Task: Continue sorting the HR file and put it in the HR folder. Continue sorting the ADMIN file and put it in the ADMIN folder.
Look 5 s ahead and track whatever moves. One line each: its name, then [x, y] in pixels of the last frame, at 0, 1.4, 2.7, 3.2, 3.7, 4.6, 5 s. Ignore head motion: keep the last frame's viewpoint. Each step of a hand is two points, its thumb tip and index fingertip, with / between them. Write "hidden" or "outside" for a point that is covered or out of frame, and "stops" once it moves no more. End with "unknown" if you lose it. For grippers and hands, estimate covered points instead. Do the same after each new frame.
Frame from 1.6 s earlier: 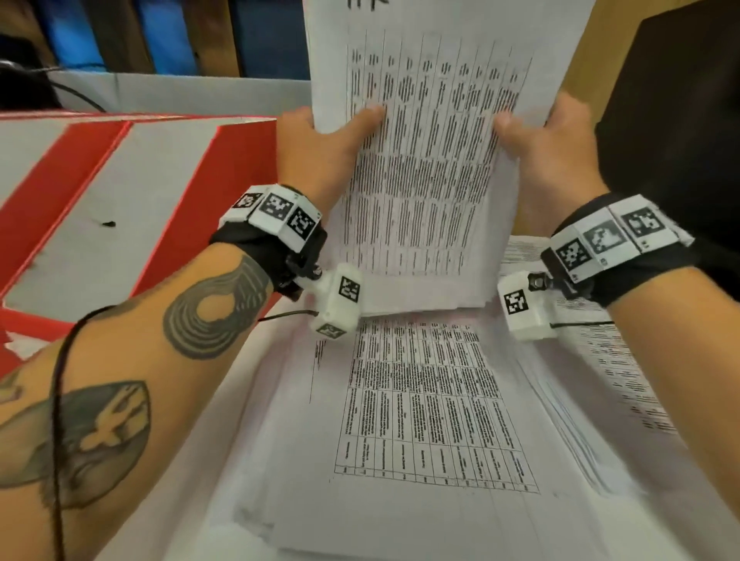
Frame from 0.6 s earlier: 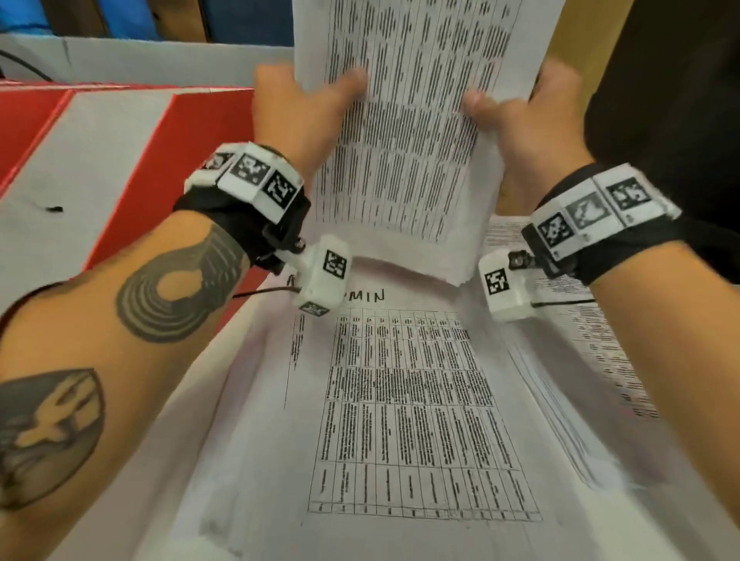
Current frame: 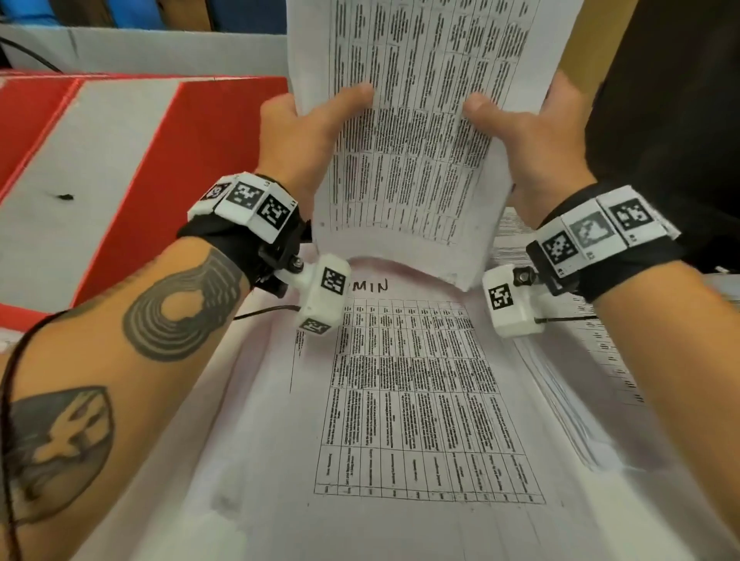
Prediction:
stack of printed sheets marked HR: [416, 127] [440, 117] [465, 175] [494, 194] [495, 210] [522, 206] [522, 206]
bunch of printed sheets marked ADMIN: [416, 393] [416, 393] [416, 393] [416, 393] [416, 393] [416, 393] [405, 355]
thick pile of printed sheets marked ADMIN: [511, 241] [511, 241] [563, 234] [575, 227] [565, 232] [600, 242] [600, 242]
left hand: [368, 97]/[354, 98] [371, 139]/[362, 137] [428, 184]/[402, 181] [474, 201]/[462, 211] [460, 216]/[456, 215] [348, 291]/[342, 278] [328, 238]/[333, 241]
right hand: [466, 106]/[496, 74] [519, 197]/[518, 192] [559, 234]/[556, 217] [551, 227]/[545, 221] [550, 218]/[536, 219] [415, 281]/[411, 262] [421, 283]/[418, 265]

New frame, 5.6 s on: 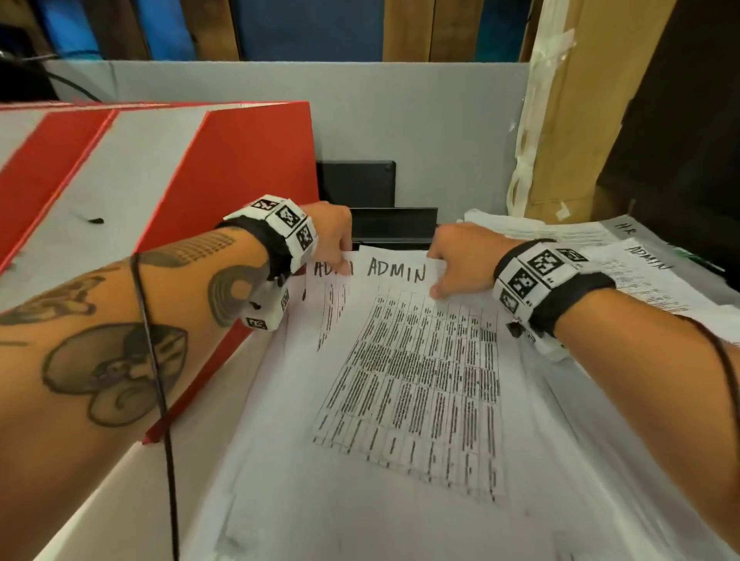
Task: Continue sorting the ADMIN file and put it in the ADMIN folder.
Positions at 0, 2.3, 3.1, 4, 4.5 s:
bunch of printed sheets marked ADMIN: [422, 382] [505, 353] [456, 368] [417, 357] [423, 367]
left hand: [347, 269]/[340, 263] [343, 273]/[334, 255] [338, 286]/[332, 261] [350, 254]/[332, 267] [362, 261]/[357, 260]
right hand: [426, 295]/[431, 278] [511, 205]/[500, 198] [450, 268]/[438, 258] [452, 277]/[461, 265] [439, 282]/[411, 259]

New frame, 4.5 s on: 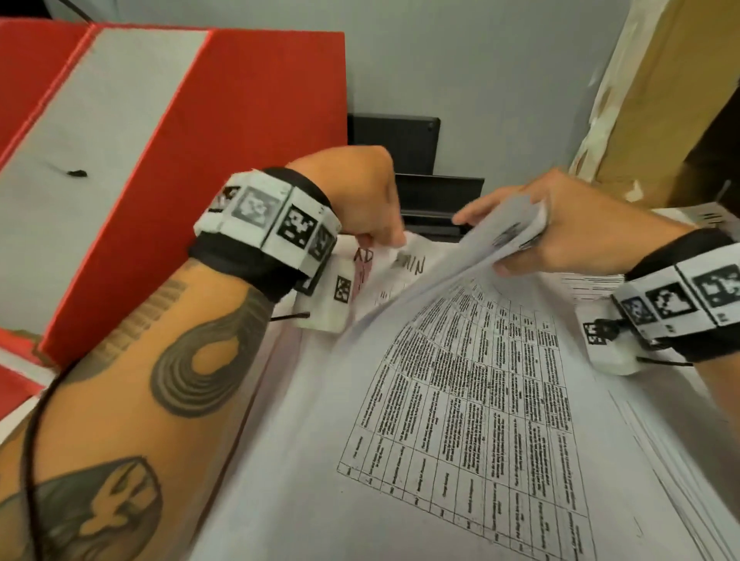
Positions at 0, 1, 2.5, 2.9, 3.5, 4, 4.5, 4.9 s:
bunch of printed sheets marked ADMIN: [468, 387] [474, 388] [484, 386] [478, 389] [473, 385] [472, 382] [471, 384] [463, 375]
left hand: [396, 242]/[391, 241] [444, 196]/[416, 202] [391, 271]/[375, 239] [381, 233]/[373, 216] [424, 206]/[415, 221] [378, 224]/[371, 213] [383, 268]/[376, 245] [388, 217]/[382, 192]
right hand: [490, 276]/[460, 246] [485, 268]/[457, 230] [528, 273]/[544, 246] [508, 273]/[493, 246] [482, 269]/[470, 230] [481, 271]/[476, 260] [500, 266]/[495, 249] [501, 256]/[491, 236]

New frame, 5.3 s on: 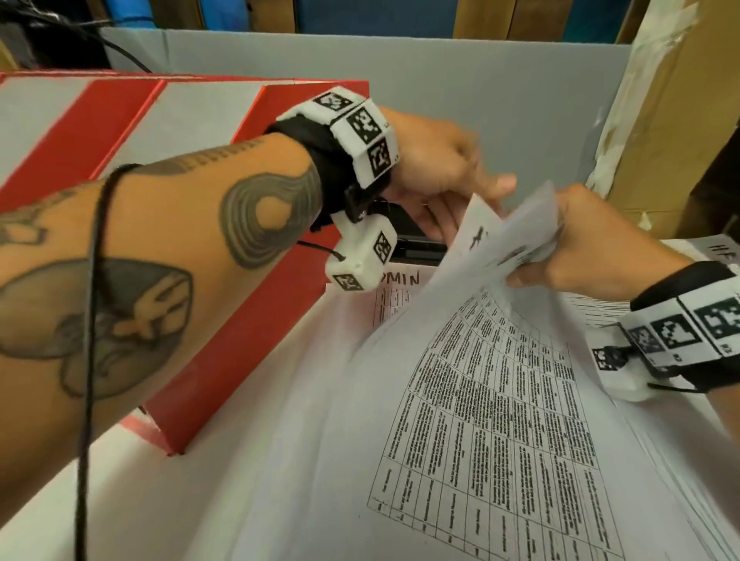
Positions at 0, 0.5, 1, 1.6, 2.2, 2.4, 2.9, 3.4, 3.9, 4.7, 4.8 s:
bunch of printed sheets marked ADMIN: [480, 399] [484, 393] [475, 395] [485, 395] [479, 402] [481, 402] [486, 408] [486, 411] stops
left hand: [506, 188]/[487, 228] [399, 267]/[396, 247] [493, 225]/[476, 224] [392, 279]/[387, 256] [443, 210]/[438, 207] [440, 226]/[432, 215] [433, 260]/[445, 203] [444, 236]/[451, 208] [401, 294]/[400, 272] [425, 244]/[407, 246] [419, 263]/[407, 248]
right hand: [504, 289]/[495, 256] [522, 291]/[509, 263] [507, 296]/[514, 283] [516, 292]/[502, 263] [496, 297]/[489, 278] [492, 296]/[484, 274] [489, 293]/[475, 265] [497, 301]/[500, 278] [511, 300]/[506, 243] [504, 293]/[507, 274] [505, 294]/[508, 274]

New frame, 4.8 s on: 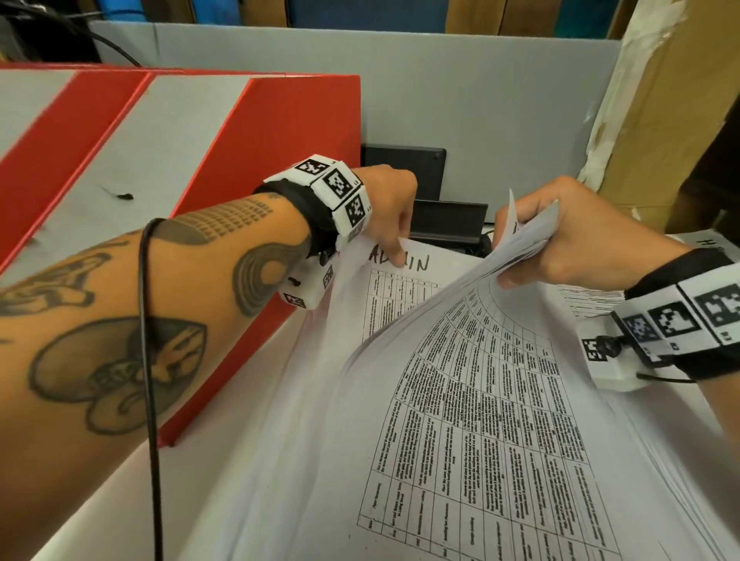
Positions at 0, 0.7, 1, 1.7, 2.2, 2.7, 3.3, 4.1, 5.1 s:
bunch of printed sheets marked ADMIN: [480, 405] [474, 402] [480, 401] [474, 405] [478, 403] [473, 400] [474, 401] [474, 405] [451, 242]
left hand: [410, 257]/[398, 243] [445, 236]/[426, 234] [465, 203]/[430, 247] [405, 243]/[396, 216] [393, 280]/[376, 265] [387, 260]/[385, 234] [514, 154]/[480, 172] [389, 245]/[389, 232] [442, 125]/[406, 106]
right hand: [493, 286]/[494, 266] [488, 290]/[480, 269] [504, 287]/[499, 207] [498, 292]/[495, 275] [506, 286]/[492, 236] [497, 286]/[490, 267] [490, 284]/[513, 237] [492, 288]/[488, 272] [543, 97]/[623, 34]

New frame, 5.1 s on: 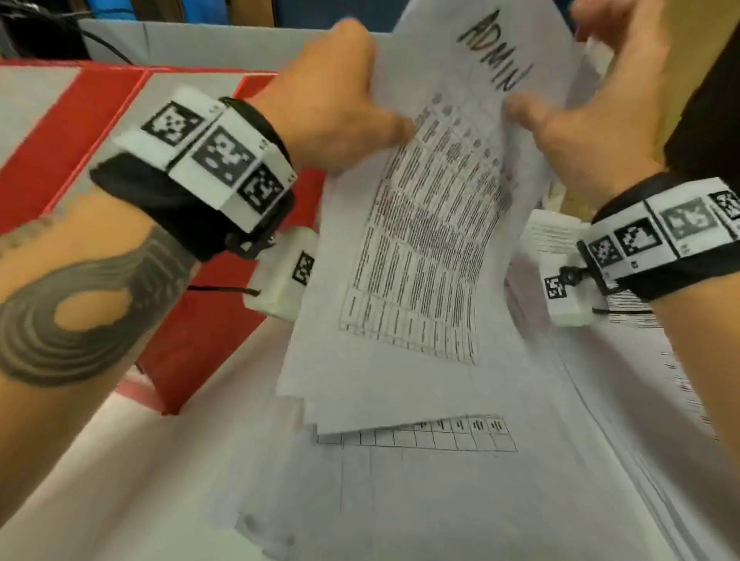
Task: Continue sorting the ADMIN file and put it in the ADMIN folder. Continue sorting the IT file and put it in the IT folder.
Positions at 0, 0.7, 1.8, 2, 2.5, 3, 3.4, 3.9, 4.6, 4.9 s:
bunch of printed sheets marked ADMIN: [428, 226] [509, 170] [485, 144] [482, 152] [600, 143] [559, 222] [599, 238] [634, 292] [640, 273] [640, 273]
pile of printed sheets marked IT: [653, 399] [653, 399] [653, 399] [653, 399] [653, 399] [653, 399] outside outside outside outside
left hand: [417, 119]/[385, 102] [428, 124]/[418, 91] [424, 112]/[404, 102] [414, 114]/[401, 109] [469, 127]/[449, 139] [503, 179]/[474, 164] [528, 201]/[499, 192] [590, 261]/[559, 239] [604, 217]/[576, 209] [393, 281]/[382, 259]
right hand: [503, 94]/[571, 40] [555, 126]/[567, 91] [521, 157]/[535, 119] [523, 160]/[539, 121] [611, 183]/[605, 157] [686, 396]/[623, 326] [693, 391]/[724, 350] [719, 380]/outside [697, 387]/[694, 343] [686, 399]/[585, 309]

